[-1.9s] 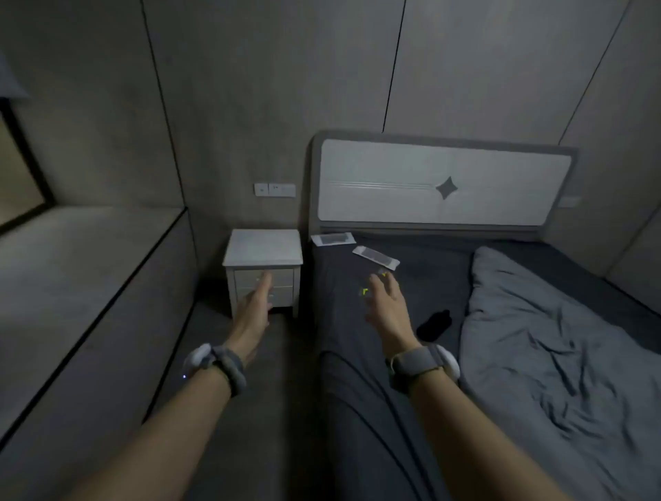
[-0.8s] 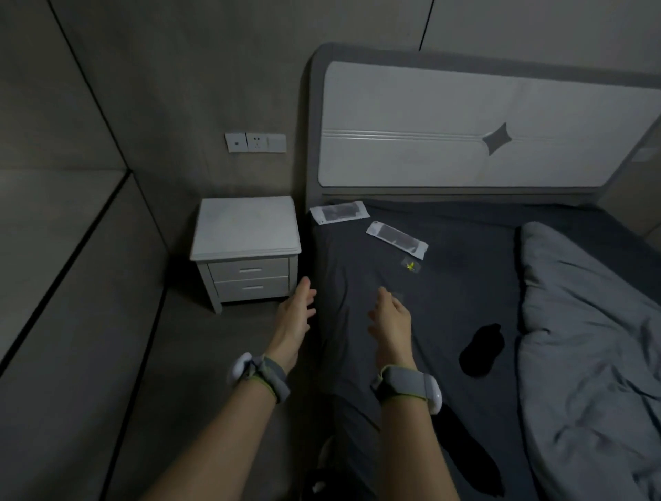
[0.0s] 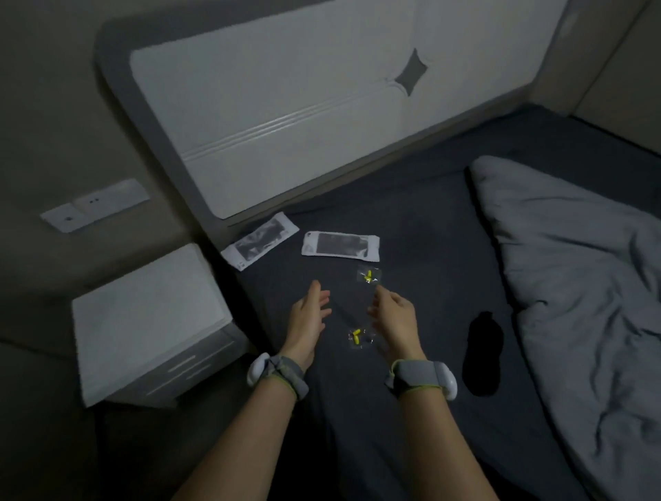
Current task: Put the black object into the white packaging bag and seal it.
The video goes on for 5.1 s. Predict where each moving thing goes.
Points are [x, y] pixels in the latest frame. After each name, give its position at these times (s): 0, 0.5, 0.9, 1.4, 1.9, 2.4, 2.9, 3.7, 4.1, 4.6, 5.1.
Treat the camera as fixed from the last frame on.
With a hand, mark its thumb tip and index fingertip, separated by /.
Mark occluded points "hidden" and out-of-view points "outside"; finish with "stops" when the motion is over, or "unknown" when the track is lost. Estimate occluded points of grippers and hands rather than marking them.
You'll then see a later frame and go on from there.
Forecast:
white packaging bag with clear window: [341, 246] [341, 246] [347, 242] [336, 247] [354, 264] [385, 279] [404, 303] [427, 375] [419, 393] [434, 377] [440, 341]
black sleep mask: outside outside outside outside outside outside outside outside [523, 483] [536, 451] [573, 361]
left hand: [317, 282]/[332, 292] [342, 235]/[340, 246] [341, 259]/[351, 236] [327, 260]/[341, 231] [338, 280]/[362, 240] [401, 310]/[425, 257] [420, 337]/[447, 291] [460, 436]/[475, 410] [447, 449]/[457, 419] [469, 404]/[459, 395] [491, 383]/[490, 325]
right hand: [376, 289]/[370, 301] [358, 247]/[354, 254] [366, 254]/[366, 262] [375, 254]/[372, 258] [384, 263]/[380, 266] [431, 276]/[416, 285] [444, 328]/[443, 335] [503, 489]/[488, 492] unknown

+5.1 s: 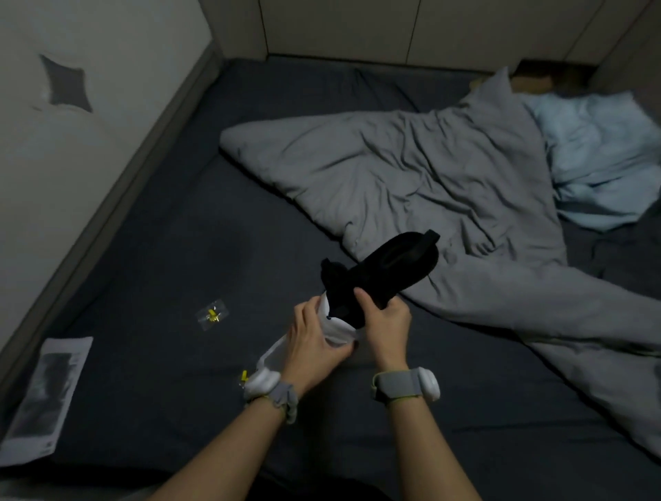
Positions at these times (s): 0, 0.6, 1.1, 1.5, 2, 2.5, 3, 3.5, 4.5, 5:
white packaging bag with clear window: [299, 343] [241, 320] [235, 310] [228, 307] [225, 306] [230, 307] [231, 306] [242, 315] [144, 379] [127, 375]
black sleep mask: [384, 275] [312, 270] [304, 251] [305, 246] [299, 260] [294, 263] [291, 275] hidden hidden hidden
left hand: [355, 341]/[322, 294] [311, 323]/[272, 266] [303, 312]/[268, 254] [299, 311]/[264, 248] [299, 310]/[269, 250] [303, 311]/[268, 253] [301, 315]/[269, 252] [303, 330]/[284, 269] [188, 367]/[159, 343] [163, 358]/[131, 344]
right hand: [358, 289]/[362, 297] [286, 297]/[291, 297] [290, 269]/[291, 282] [276, 267]/[280, 270] [295, 250]/[297, 259] [290, 272]/[296, 279] [285, 284]/[297, 300] [305, 305]/[303, 318] [231, 328]/[233, 318] [205, 338]/[202, 334]

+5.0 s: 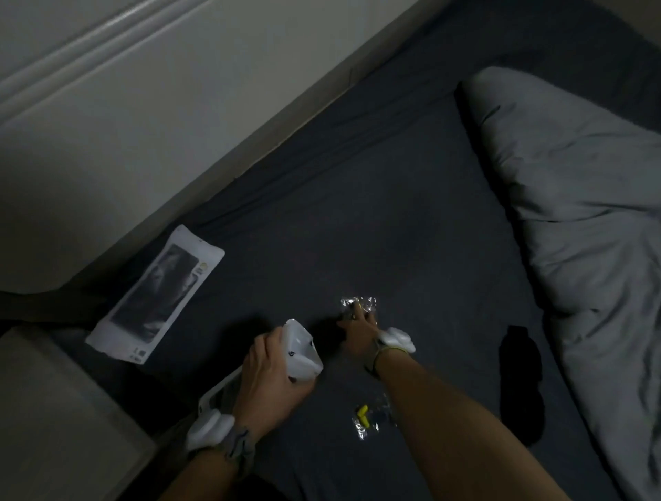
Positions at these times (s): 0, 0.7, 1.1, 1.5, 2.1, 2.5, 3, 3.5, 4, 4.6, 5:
white packaging bag with clear window: [268, 370] [336, 362] [452, 422] outside outside outside outside outside outside hidden hidden
black sleep mask: hidden hidden [467, 434] outside hidden hidden hidden hidden outside hidden hidden
clear packet of yellow earplugs: [358, 309] [410, 310] [515, 383] [593, 476] hidden hidden hidden hidden hidden hidden hidden
left hand: [317, 376]/[284, 325] [380, 393]/[346, 316] outside/[443, 350] outside/[588, 416] outside outside outside outside unknown
right hand: [342, 340]/[334, 324] [416, 318]/[431, 297] [543, 449]/[576, 416] outside outside outside outside outside unknown

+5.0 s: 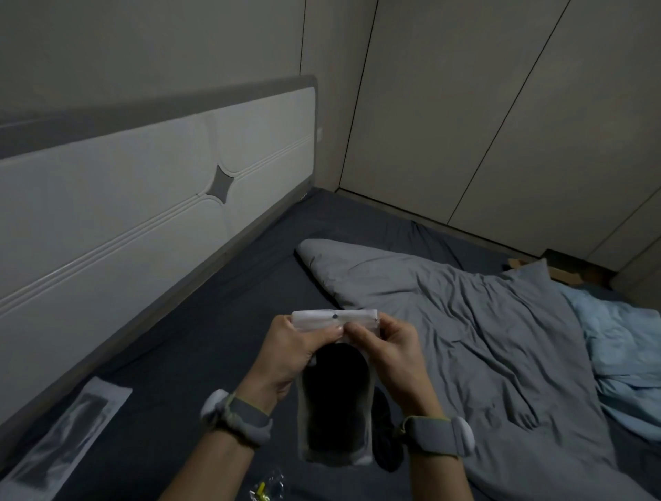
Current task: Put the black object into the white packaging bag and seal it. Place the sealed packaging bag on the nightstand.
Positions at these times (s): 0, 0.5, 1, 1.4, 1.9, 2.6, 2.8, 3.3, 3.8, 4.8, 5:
white packaging bag with clear window: [336, 386] [335, 383] [333, 386] [324, 387] [338, 349] [304, 382] [253, 396] outside outside outside outside
black sleep mask: [336, 397] [334, 394] [331, 396] [324, 395] [343, 345] [311, 361] [259, 370] outside outside outside outside
left hand: [343, 329]/[340, 318] [339, 324]/[337, 325] [313, 315]/[325, 319] [295, 309]/[315, 313] [356, 424]/[350, 344] [313, 414]/[315, 351] [267, 423]/[261, 360] outside outside outside outside
right hand: [349, 326]/[344, 318] [345, 328]/[340, 318] [354, 328]/[352, 323] [361, 316]/[357, 344] [402, 311]/[386, 323] [353, 344]/[361, 317] [315, 346]/[324, 314] [91, 437]/[102, 389] outside outside outside

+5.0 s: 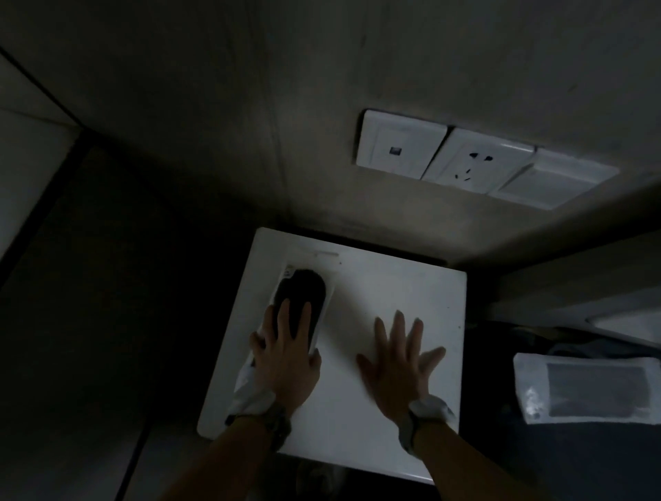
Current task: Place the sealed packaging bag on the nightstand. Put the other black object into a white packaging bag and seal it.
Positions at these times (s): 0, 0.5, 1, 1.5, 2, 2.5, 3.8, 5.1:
second white packaging bag with clear window: [591, 389] [591, 389] [591, 389] [591, 389] [591, 389] [592, 391] outside outside
left hand: [315, 360]/[304, 310] [319, 342]/[298, 305] [333, 348]/[314, 310] [451, 427]/[449, 386] [539, 462]/[575, 440] [611, 444]/[648, 382] outside outside
right hand: [362, 358]/[381, 324] [365, 361]/[383, 326] [366, 356]/[383, 321] [549, 441]/[542, 445] [565, 497]/[640, 500] [570, 499]/[635, 497] outside unknown

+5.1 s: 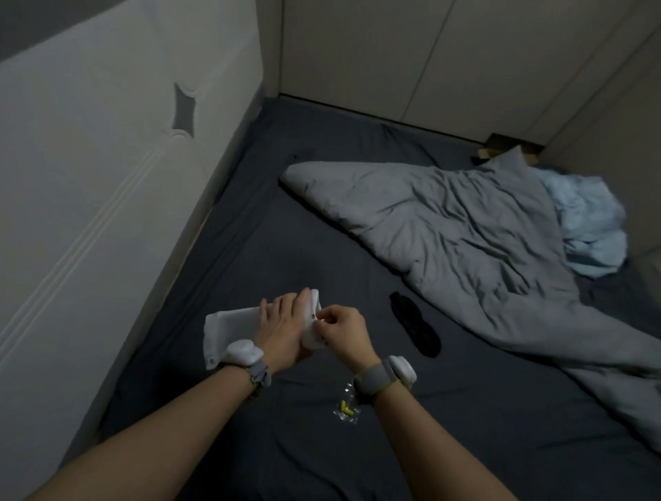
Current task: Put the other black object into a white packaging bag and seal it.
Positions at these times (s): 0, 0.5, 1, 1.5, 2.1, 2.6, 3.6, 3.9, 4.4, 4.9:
second white packaging bag with clear window: [258, 329] [335, 331] [362, 365] [370, 360] [391, 349] [403, 323] [397, 287] [383, 289] [381, 285] [389, 273]
second black sleep mask: [415, 323] [415, 323] [415, 323] [414, 317] [434, 312] [465, 257] [442, 247] [454, 250] [475, 240] [464, 239]
left hand: [318, 343]/[305, 286] [384, 346]/[375, 298] [402, 365]/[389, 332] [407, 357]/[391, 330] [427, 342]/[404, 311] [440, 311]/[411, 279] [445, 285]/[404, 233] [441, 294]/[404, 234] [438, 292]/[403, 231] [444, 284]/[409, 219]
right hand: [318, 325]/[313, 323] [433, 325]/[429, 329] [432, 345]/[430, 336] [419, 338]/[418, 321] [437, 312]/[425, 311] [454, 271]/[453, 262] [455, 247]/[428, 269] [458, 246]/[442, 242] [446, 259]/[454, 249] [469, 235]/[468, 224]

